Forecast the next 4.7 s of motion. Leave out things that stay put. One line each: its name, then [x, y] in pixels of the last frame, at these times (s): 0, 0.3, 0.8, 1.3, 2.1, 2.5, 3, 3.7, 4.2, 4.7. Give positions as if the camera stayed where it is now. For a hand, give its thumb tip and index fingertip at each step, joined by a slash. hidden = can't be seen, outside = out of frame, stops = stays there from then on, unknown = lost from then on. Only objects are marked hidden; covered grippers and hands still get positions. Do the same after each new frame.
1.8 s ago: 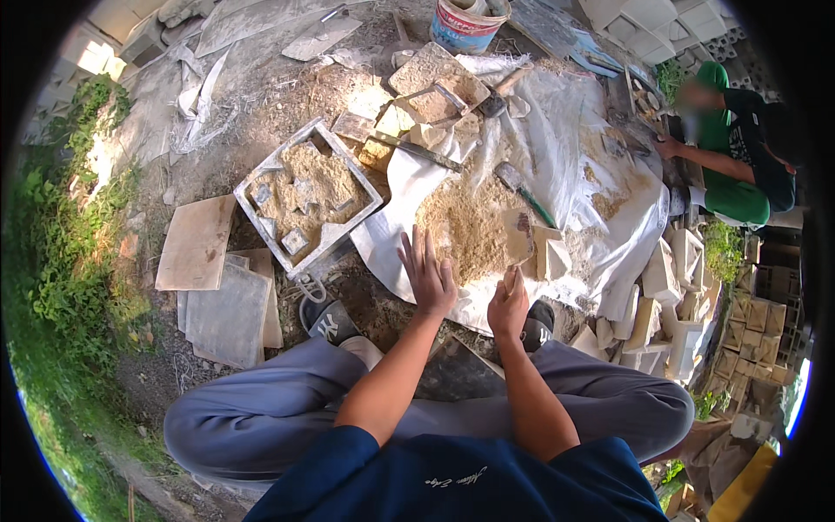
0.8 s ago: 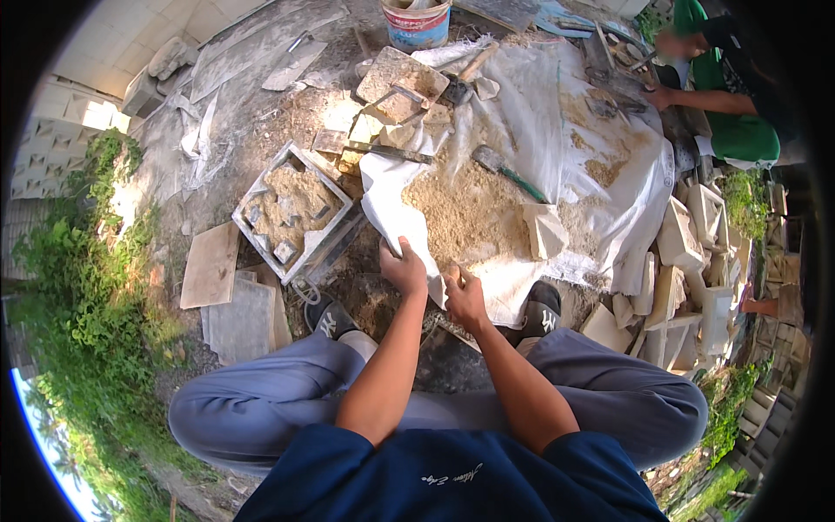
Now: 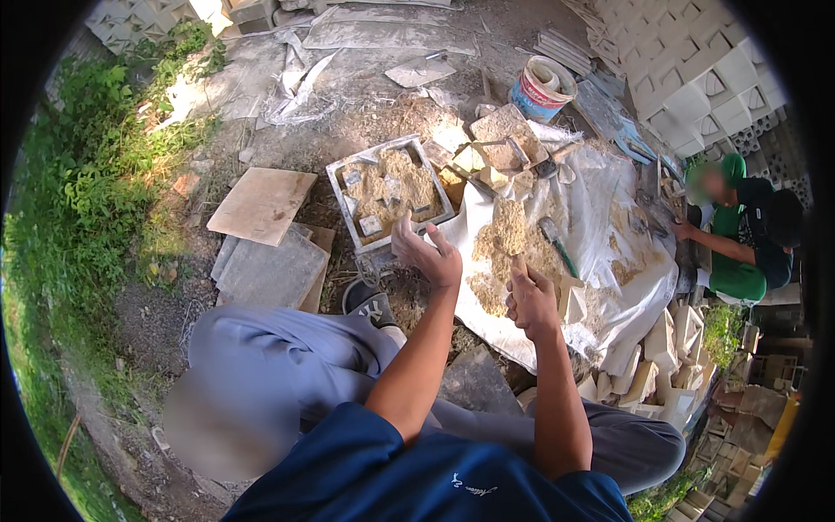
metal trowel with wooden handle: [513, 240] [434, 198] [397, 207] [439, 178] [403, 190] [497, 188] [538, 271] [521, 271] [511, 272] [532, 236]
left hand: [427, 227]/[404, 214] [354, 234]/[346, 215] [361, 214]/[358, 199] [379, 197]/[379, 177] [358, 188]/[357, 172] [397, 198]/[396, 175] [507, 234]/[506, 216] [501, 251]/[503, 242] [511, 252]/[517, 245] [481, 204]/[481, 184]
right hand: [515, 269]/[509, 270] [445, 230]/[441, 227] [421, 251]/[417, 226] [451, 232]/[450, 199] [427, 236]/[426, 203] [509, 237]/[516, 208] [527, 299]/[538, 288] [504, 298]/[515, 290] [505, 291]/[501, 287] [531, 258]/[525, 256]

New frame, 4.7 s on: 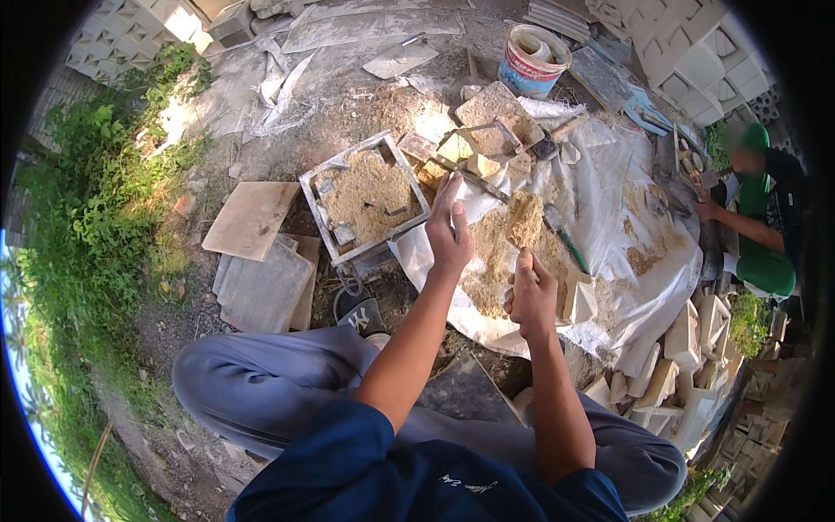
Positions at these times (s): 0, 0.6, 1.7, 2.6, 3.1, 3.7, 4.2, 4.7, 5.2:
metal trowel with wooden handle: [524, 232] [421, 202] [452, 192] [495, 253] [505, 252] [552, 244] [503, 256] [500, 261] [557, 284]
left hand: [454, 204]/[456, 180] [371, 195]/[374, 173] [401, 202]/[402, 183] [440, 223]/[446, 211] [440, 226]/[440, 209] [431, 247]/[446, 227] [424, 242]/[442, 225] [427, 236]/[433, 222] [486, 245]/[486, 225]
right hand: [522, 258]/[518, 254] [428, 244]/[436, 220] [452, 247]/[461, 219] [508, 284]/[513, 266] [505, 283]/[511, 267] [547, 272]/[557, 264] [506, 289]/[513, 272] [509, 295]/[514, 277] [544, 306]/[557, 295]

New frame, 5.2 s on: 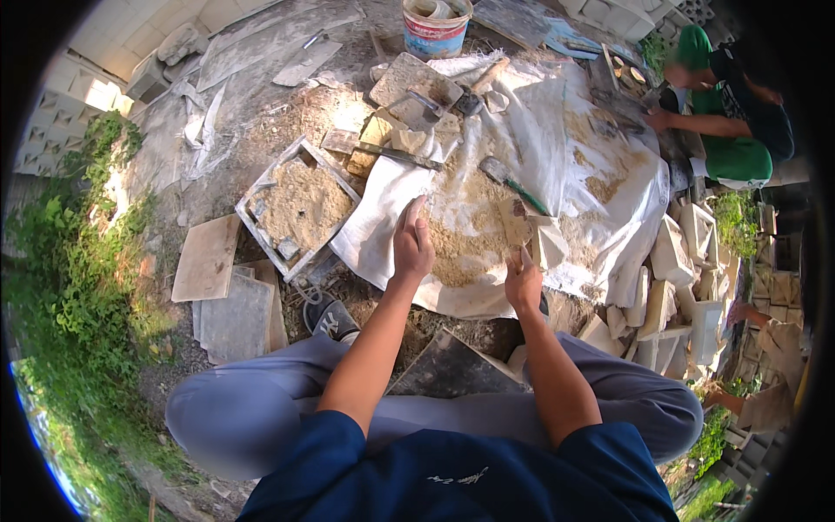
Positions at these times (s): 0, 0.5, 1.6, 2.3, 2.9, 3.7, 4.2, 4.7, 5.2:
metal trowel with wooden handle: [518, 235] [467, 248] [450, 247] [328, 214] [298, 234] [329, 192] [323, 186] [334, 179] [321, 186]
left hand: [424, 217]/[422, 197] [434, 233]/[421, 210] [448, 225]/[451, 207] [256, 284]/[253, 243] [264, 265]/[268, 235] [294, 230]/[283, 215] [311, 192]/[291, 182] [321, 195]/[305, 182] [298, 197]/[268, 192]
right hand: [510, 260]/[521, 246] [465, 282]/[474, 268] [454, 267]/[453, 267] [343, 247]/[345, 235] [334, 282]/[317, 249] [359, 249]/[347, 214] [360, 234]/[346, 198] [362, 235]/[351, 198] [356, 236]/[342, 201]

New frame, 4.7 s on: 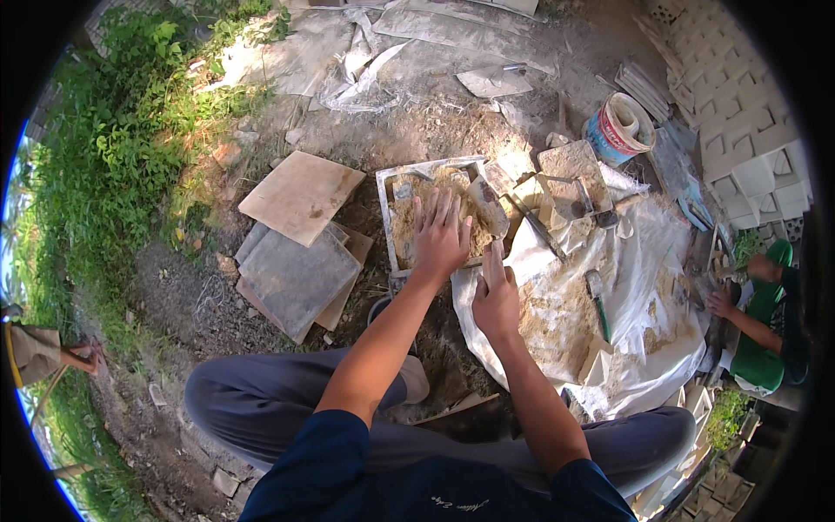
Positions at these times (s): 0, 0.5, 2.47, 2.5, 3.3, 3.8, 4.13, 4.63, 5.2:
metal trowel with wooden handle: [491, 217] [477, 215] [588, 327] [586, 328] [563, 333] [540, 320] [534, 306] [528, 308] [562, 268]
white woven sack: [545, 307] [545, 307] [545, 312] [545, 313] [532, 319] [545, 326] [549, 328] [543, 321] [551, 309]
left hand: [467, 220]/[457, 197] [443, 206]/[417, 181] [512, 343]/[521, 339] [513, 342]/[523, 338] [491, 287]/[476, 283] [505, 290]/[497, 287] [508, 297]/[500, 297] [495, 290]/[480, 281] [495, 245]/[481, 221]
right hand: [483, 280]/[495, 243] [480, 279]/[488, 241] [576, 352]/[583, 346] [575, 352]/[581, 346] [542, 353]/[555, 343] [530, 341]/[538, 334] [523, 330]/[529, 321] [528, 331]/[524, 322] [569, 305]/[565, 288]

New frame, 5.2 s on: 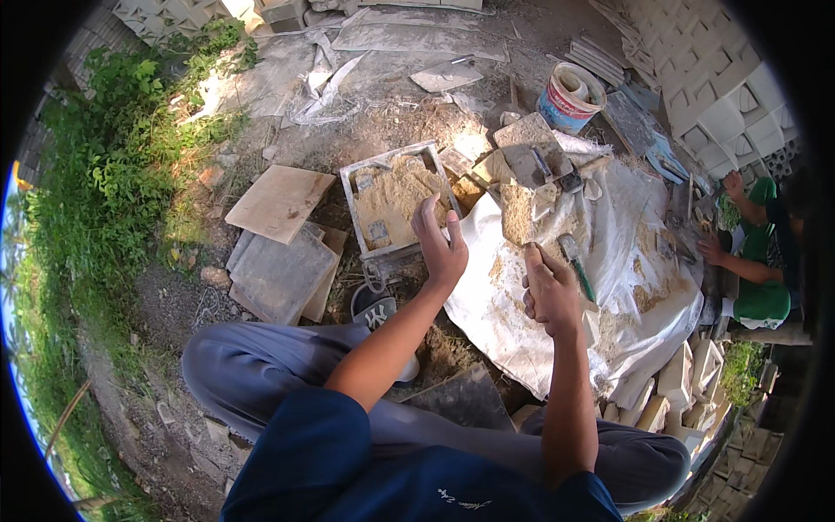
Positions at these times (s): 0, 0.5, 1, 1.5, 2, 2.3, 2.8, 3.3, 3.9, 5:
metal trowel with wooden handle: [522, 226] [412, 180] [385, 167] [393, 175] [415, 169] [398, 193] [393, 218] [395, 207] [391, 189] [428, 189]
left hand: [454, 214]/[437, 194] [344, 188]/[351, 171] [347, 180]/[355, 164] [347, 183]/[354, 163] [346, 180]/[345, 164] [345, 180]/[346, 165] unknown
right hand: [534, 258]/[531, 246] [427, 210]/[430, 197] [410, 210]/[403, 180] [423, 221]/[412, 191] [434, 219]/[430, 188] [426, 214]/[427, 202] [418, 234]/[422, 230] [420, 229]/[422, 222] [409, 207]/[416, 206] [447, 212]/[452, 207]

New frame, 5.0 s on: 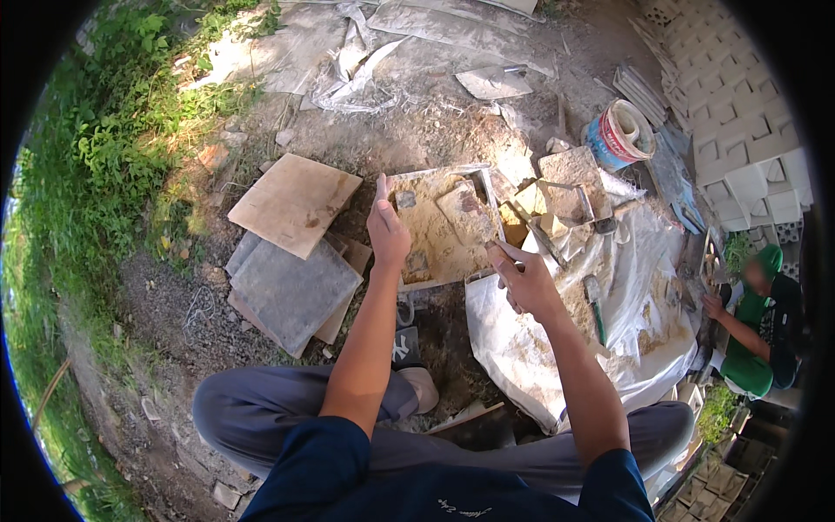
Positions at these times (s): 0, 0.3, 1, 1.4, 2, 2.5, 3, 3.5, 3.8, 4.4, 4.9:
metal trowel with wooden handle: [475, 222] [472, 221] [577, 267] [569, 296] [536, 309] [526, 317] [525, 258] [494, 190] [490, 210] [533, 212] [554, 279]
left hand: [381, 196]/[381, 174] [382, 195]/[382, 173] [479, 216]/[473, 190] [513, 278]/[502, 249] [502, 278]/[511, 280] [511, 272]/[519, 269] [457, 211]/[452, 199] [430, 201]/[426, 182] [398, 201]/[401, 184] [405, 206]/[408, 195] [500, 300]/[492, 288]
right hand: [496, 255]/[496, 244] [498, 263]/[497, 244] [561, 322]/[576, 301] [558, 325]/[563, 313] [526, 335]/[529, 325] [524, 338]/[514, 332] [522, 293]/[522, 279] [486, 251]/[499, 219] [494, 272]/[501, 236] [530, 269]/[545, 245] [551, 321]/[559, 306]

